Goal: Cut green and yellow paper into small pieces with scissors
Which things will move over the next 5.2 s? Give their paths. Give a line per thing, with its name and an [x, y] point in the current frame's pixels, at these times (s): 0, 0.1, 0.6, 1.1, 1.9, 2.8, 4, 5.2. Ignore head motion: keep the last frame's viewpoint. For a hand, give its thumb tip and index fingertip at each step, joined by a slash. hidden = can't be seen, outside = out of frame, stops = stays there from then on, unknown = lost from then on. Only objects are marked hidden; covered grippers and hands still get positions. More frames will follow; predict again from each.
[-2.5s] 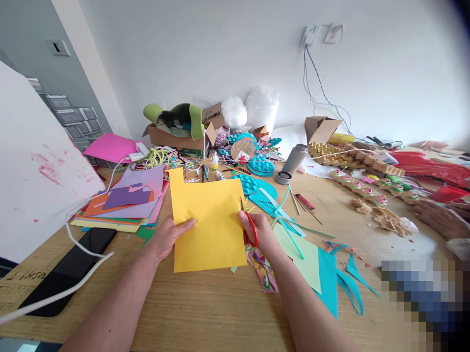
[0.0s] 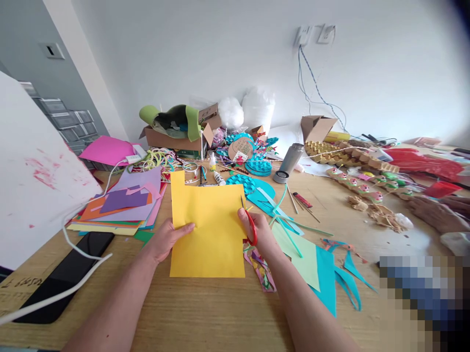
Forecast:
yellow paper sheet: [208, 231] [208, 231] [209, 235] [210, 239] [195, 216] [192, 210] [195, 213] [198, 216]
red-handled scissors: [250, 222] [251, 221] [251, 219] [252, 219] [246, 221] [239, 231] [239, 229] [241, 228]
left hand: [196, 226]/[200, 216] [196, 226]/[200, 217] [197, 229]/[202, 220] [197, 230]/[202, 222] [184, 216]/[185, 206] [182, 212]/[182, 202] [185, 214]/[184, 203] [188, 216]/[189, 207]
right hand: [234, 210]/[238, 228] [234, 210]/[239, 229] [237, 209]/[246, 229] [238, 208]/[247, 228] [240, 206]/[237, 231] [225, 220]/[233, 242] stops

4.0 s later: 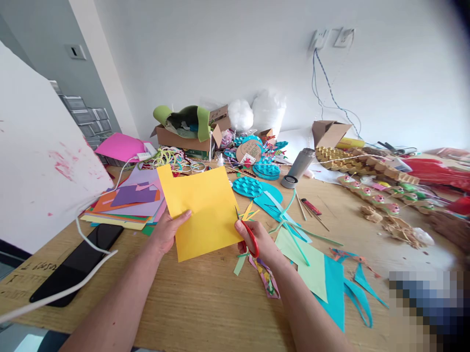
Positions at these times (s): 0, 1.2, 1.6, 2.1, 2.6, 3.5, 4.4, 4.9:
yellow paper sheet: [202, 212] [205, 215] [207, 217] [208, 218] [207, 218] [209, 221] [211, 225] [211, 225]
left hand: [193, 212]/[192, 202] [195, 215]/[197, 206] [196, 216]/[198, 208] [197, 217]/[198, 208] [196, 217]/[198, 207] [198, 218]/[200, 208] [200, 222]/[204, 212] [200, 222]/[204, 212]

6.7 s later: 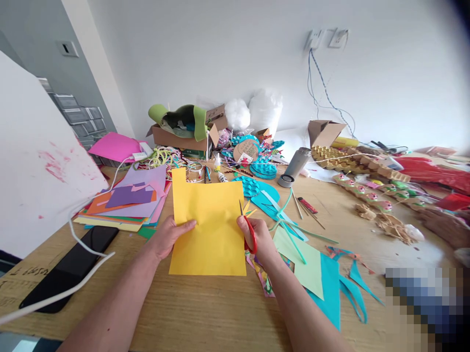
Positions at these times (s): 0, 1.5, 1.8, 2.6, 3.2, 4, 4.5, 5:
yellow paper sheet: [209, 228] [210, 234] [211, 233] [211, 237] [211, 238] [211, 244] [205, 239] [160, 191]
red-handled scissors: [249, 228] [250, 226] [250, 226] [251, 226] [252, 225] [254, 225] [249, 226] [258, 222]
left hand: [197, 223]/[199, 207] [199, 227]/[204, 217] [200, 227]/[204, 215] [200, 229]/[205, 221] [200, 229]/[205, 221] [201, 232]/[205, 226] [193, 227]/[197, 218] [154, 202]/[151, 195]
right hand: [233, 217]/[241, 237] [235, 216]/[246, 236] [236, 214]/[246, 235] [237, 214]/[246, 235] [237, 215]/[242, 235] [240, 212]/[244, 234] [239, 211]/[241, 236] [251, 210]/[248, 228]

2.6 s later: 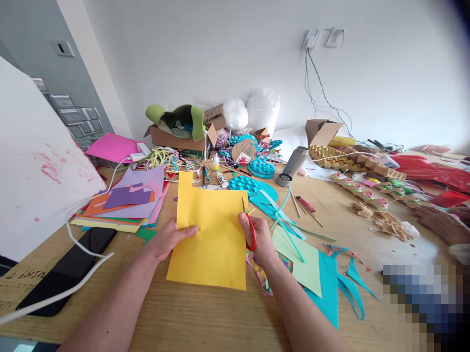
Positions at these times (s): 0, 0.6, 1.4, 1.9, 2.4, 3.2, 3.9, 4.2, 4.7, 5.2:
yellow paper sheet: [210, 237] [210, 238] [210, 244] [204, 239] [158, 192] [122, 199] [124, 202] stops
red-handled scissors: [250, 226] [250, 225] [252, 224] [247, 226] [256, 221] [291, 214] [298, 214] [294, 213] [291, 214] [247, 224]
yellow paper strip: hidden hidden hidden hidden [243, 228] [243, 228] hidden hidden hidden [216, 202]
left hand: [199, 229]/[204, 222] [198, 229]/[204, 221] [199, 233]/[204, 226] [191, 227]/[196, 218] [152, 203]/[149, 196] [137, 209]/[116, 203] [256, 227]/[256, 229] [255, 225]/[256, 228] [253, 223]/[257, 225] [217, 198]/[214, 198]
right hand: [235, 214]/[244, 234] [235, 214]/[241, 235] [238, 211]/[243, 233] [237, 211]/[239, 236] [250, 210]/[246, 227] [295, 201]/[276, 215] [302, 199]/[282, 213] [299, 199]/[279, 214] [295, 199]/[277, 214] [231, 216]/[232, 220]

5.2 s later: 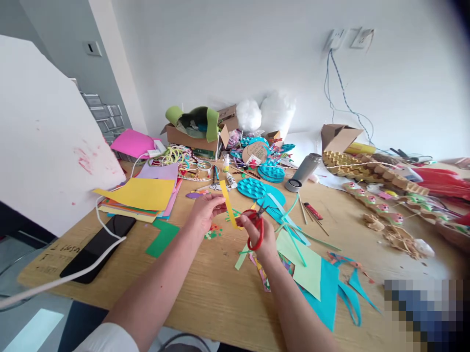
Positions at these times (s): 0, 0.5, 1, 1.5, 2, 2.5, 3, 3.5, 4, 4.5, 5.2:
red-handled scissors: [255, 225] [231, 230] [233, 229] [232, 231] [221, 239] stops
yellow paper strip: [228, 203] [201, 208] [198, 207] [192, 206] [190, 208] [192, 209] stops
left hand: [228, 198]/[225, 199] [218, 216]/[219, 216] [218, 219]/[220, 224] [210, 213]/[209, 216] [209, 212]/[209, 216] [210, 213]/[209, 217] [211, 216]/[212, 219] [213, 218]/[214, 220] [212, 218]/[214, 219] [212, 218]/[214, 219] [213, 220]/[212, 223]
right hand: [241, 216]/[241, 220] [218, 228]/[220, 228] [216, 225]/[218, 229] [219, 222]/[222, 231] [206, 235]/[218, 248] [206, 235]/[216, 248] [207, 234]/[216, 249] [208, 231]/[211, 246] stops

